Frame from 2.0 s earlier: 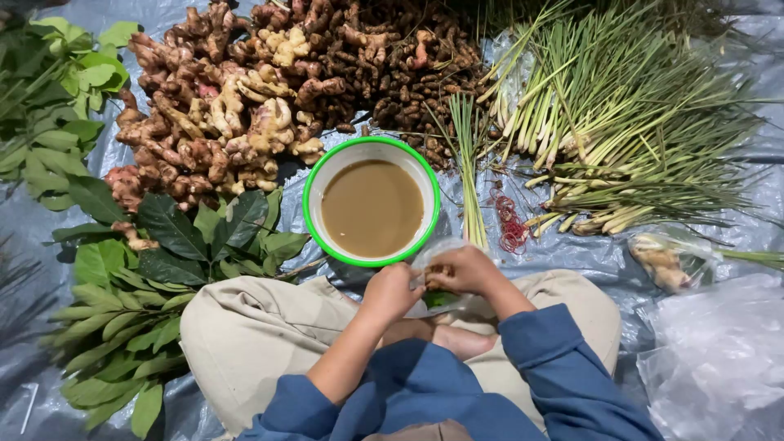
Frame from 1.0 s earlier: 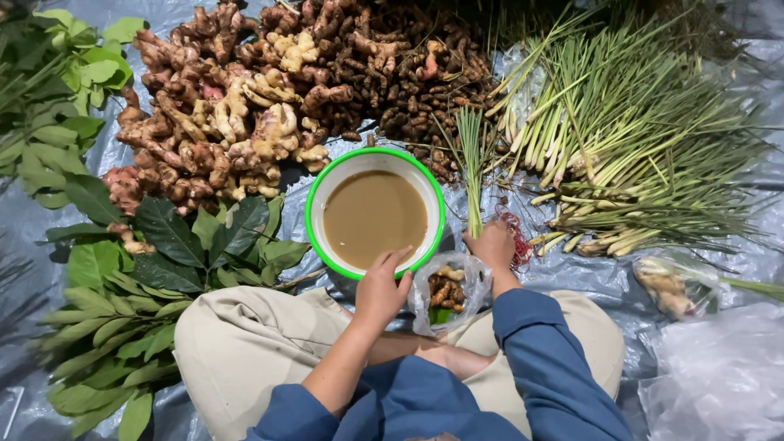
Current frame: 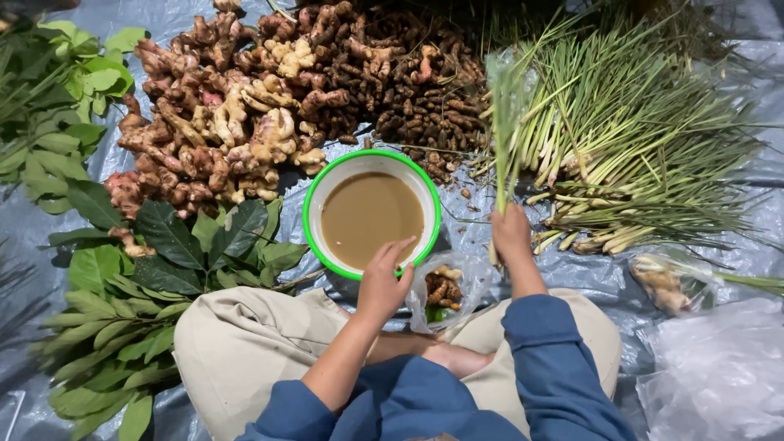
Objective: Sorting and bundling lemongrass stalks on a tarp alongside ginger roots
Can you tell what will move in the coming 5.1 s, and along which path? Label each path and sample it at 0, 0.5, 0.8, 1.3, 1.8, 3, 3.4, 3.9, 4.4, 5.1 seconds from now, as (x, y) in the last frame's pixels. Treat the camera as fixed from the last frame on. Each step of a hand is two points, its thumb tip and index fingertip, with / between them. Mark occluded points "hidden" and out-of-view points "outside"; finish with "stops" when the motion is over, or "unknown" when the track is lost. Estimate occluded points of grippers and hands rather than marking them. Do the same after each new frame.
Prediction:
bunch of lemongrass stalks: (503, 172) (532, 165) (547, 175) (552, 172) (484, 161) (325, 219) (323, 217) (299, 239) (303, 222) (364, 137)
left hand: (411, 267)/(417, 238) (440, 243)/(455, 232) (435, 234)/(454, 223) (472, 260)/(464, 249) (445, 287)/(448, 283) (440, 243)/(441, 242) (437, 241)/(439, 247) (418, 229)/(419, 240) (403, 231)/(410, 232) (435, 231)/(403, 220)
right hand: (487, 216)/(495, 220) (506, 216)/(500, 215) (461, 222)/(486, 216) (478, 216)/(493, 207) (442, 237)/(436, 223) (501, 227)/(461, 194) (493, 231)/(458, 199) (463, 222)/(444, 210) (415, 256)/(411, 222) (449, 225)/(440, 212)

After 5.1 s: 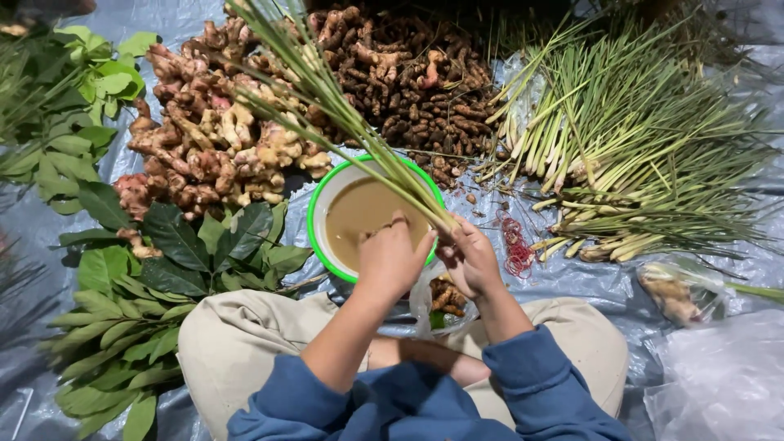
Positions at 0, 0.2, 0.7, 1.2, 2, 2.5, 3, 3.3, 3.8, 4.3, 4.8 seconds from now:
bunch of lemongrass stalks: (368, 141) (369, 143) (335, 223) (344, 262) (346, 285) (337, 307) (337, 316) (340, 313) (346, 294) (357, 251) (355, 254)
red rubber band: hidden hidden hidden hidden hidden hidden hidden hidden hidden (514, 218) (471, 234)
left hand: (438, 236)/(406, 224) (452, 254)/(446, 230) (407, 239)/(402, 237) (431, 262)/(423, 252) (455, 250)/(431, 258) (454, 244)/(437, 267) (477, 240)/(466, 273) (467, 244)/(452, 272) (462, 243)/(449, 250) (462, 255)/(450, 242) (457, 266)/(464, 209)
right hand: (453, 229)/(444, 217) (457, 224)/(447, 212) (456, 232)/(439, 223) (499, 213)/(455, 194) (492, 208)/(465, 199) (548, 239)/(551, 234) (532, 240)/(531, 245) (533, 242)/(535, 247) (522, 227)/(526, 225) (513, 210)/(521, 200) (472, 242)/(477, 233)

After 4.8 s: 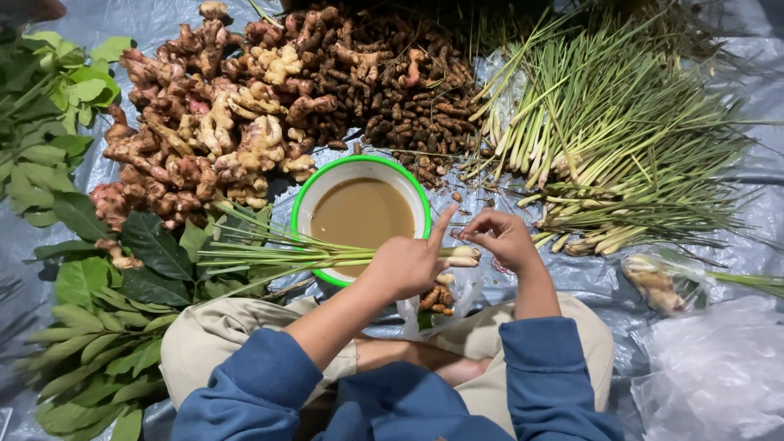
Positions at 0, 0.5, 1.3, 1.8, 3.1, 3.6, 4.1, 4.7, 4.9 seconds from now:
bunch of lemongrass stalks: (343, 256) (343, 260) (344, 263) (339, 261) (344, 264) (347, 259) (343, 238) (326, 224) (324, 223)
red rubber band: (459, 232) (456, 246) (455, 247) hidden hidden hidden hidden hidden hidden
left hand: (446, 265)/(451, 207) (449, 271)/(447, 249) (447, 278)/(447, 252) (443, 266)/(447, 251) (444, 231)/(435, 223) (440, 232)/(415, 204) (446, 230)/(436, 206) (426, 229)/(433, 211) (418, 242)/(429, 221)
right hand: (460, 240)/(465, 231) (461, 249)/(464, 244) (455, 258)/(464, 249) (534, 226)/(540, 220) (446, 279)/(432, 248) (497, 247)/(435, 280) (482, 199)/(453, 191) (461, 223)/(452, 199) (447, 228)/(440, 210)

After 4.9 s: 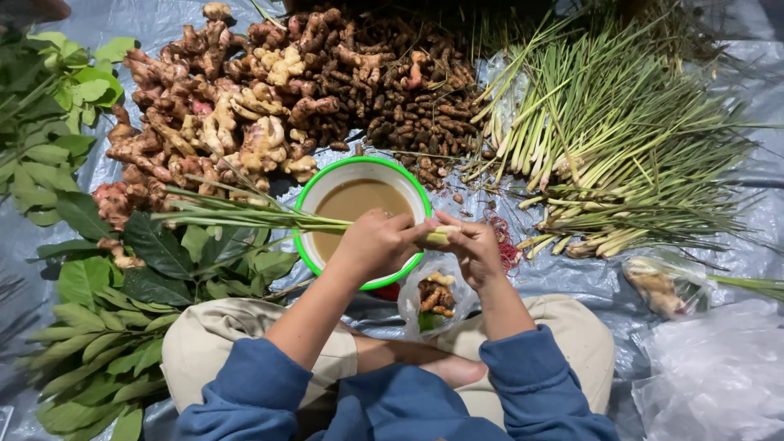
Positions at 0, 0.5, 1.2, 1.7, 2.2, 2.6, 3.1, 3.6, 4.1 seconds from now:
bunch of lemongrass stalks: (325, 225) (323, 212) (325, 208) (503, 148) (504, 190) (476, 240) (447, 259) (420, 294) (423, 362)
left hand: (418, 245)/(430, 224) (415, 272)/(418, 255) (410, 260)/(426, 238) (431, 278)/(411, 272) (407, 291)/(397, 293) (414, 265)/(414, 263) (420, 266)/(423, 256) (420, 283)/(430, 273) (425, 299)/(443, 304)
right hand: (448, 231)/(441, 213) (428, 251)/(422, 241) (429, 271)/(420, 258) (477, 227)/(469, 213) (441, 281)/(437, 268) (434, 289)/(429, 278) (458, 268)/(456, 264) (480, 269)/(492, 248) (459, 267)/(462, 247)

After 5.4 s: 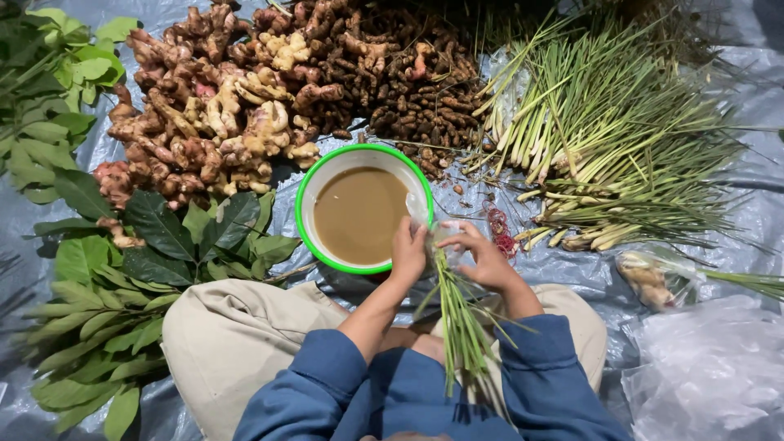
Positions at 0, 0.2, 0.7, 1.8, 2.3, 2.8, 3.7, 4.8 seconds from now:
bunch of lemongrass stalks: (456, 306) (457, 316) (473, 246) (445, 243) (423, 273) (420, 269) (447, 262) (431, 266)
clear plastic bag of roots: (435, 243) (433, 245) (442, 243) (454, 245) (464, 244) (458, 243) (464, 235) (465, 246)
left hand: (423, 225)/(417, 230) (420, 224)/(412, 226) (435, 224)/(434, 211) (472, 228)/(469, 206) (480, 247)/(469, 229) (468, 218)/(470, 224) (469, 209)/(471, 212) (458, 214)/(458, 220)
right hand: (454, 270)/(437, 246) (461, 277)/(430, 266) (462, 243)/(455, 229) (475, 229)/(469, 221) (470, 222)/(471, 214) (475, 224)/(478, 204) (457, 234)/(466, 213) (461, 221)/(467, 219)

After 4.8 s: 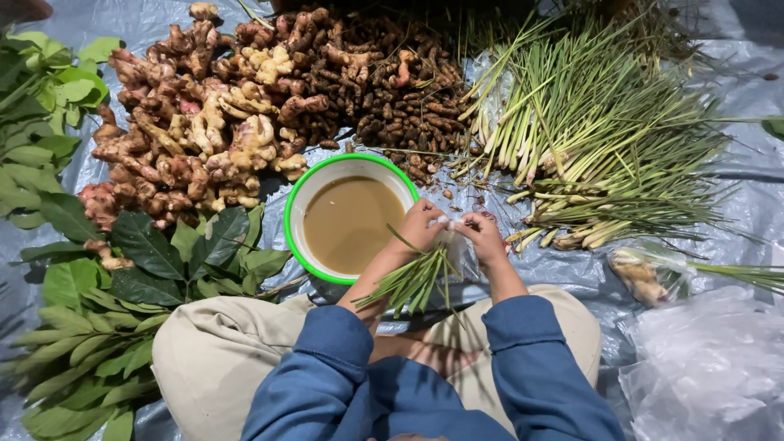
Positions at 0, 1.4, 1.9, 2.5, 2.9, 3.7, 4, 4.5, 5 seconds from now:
bunch of lemongrass stalks: (423, 272) (415, 287) (444, 220) (443, 220) (456, 221) (575, 164) (679, 200) (756, 267) (701, 227)
clear plastic bag of roots: (456, 251) (448, 253) (441, 251) (445, 244) (457, 251) (514, 236) (570, 244) (618, 265) (611, 262)
left hand: (447, 219)/(448, 225) (423, 253)/(418, 259) (433, 222)/(438, 225) (430, 215)/(433, 221) (442, 214)/(440, 220) (504, 247)/(505, 208) (529, 277)/(547, 251) (553, 272)/(573, 247) (543, 264)/(558, 239)
right hand: (451, 227)/(456, 224) (472, 229)/(471, 228) (448, 236)/(452, 212) (447, 227)/(454, 223) (458, 208)/(466, 220) (532, 215)/(549, 218) (600, 225)/(611, 236) (661, 256)/(662, 271) (660, 258)/(676, 275)

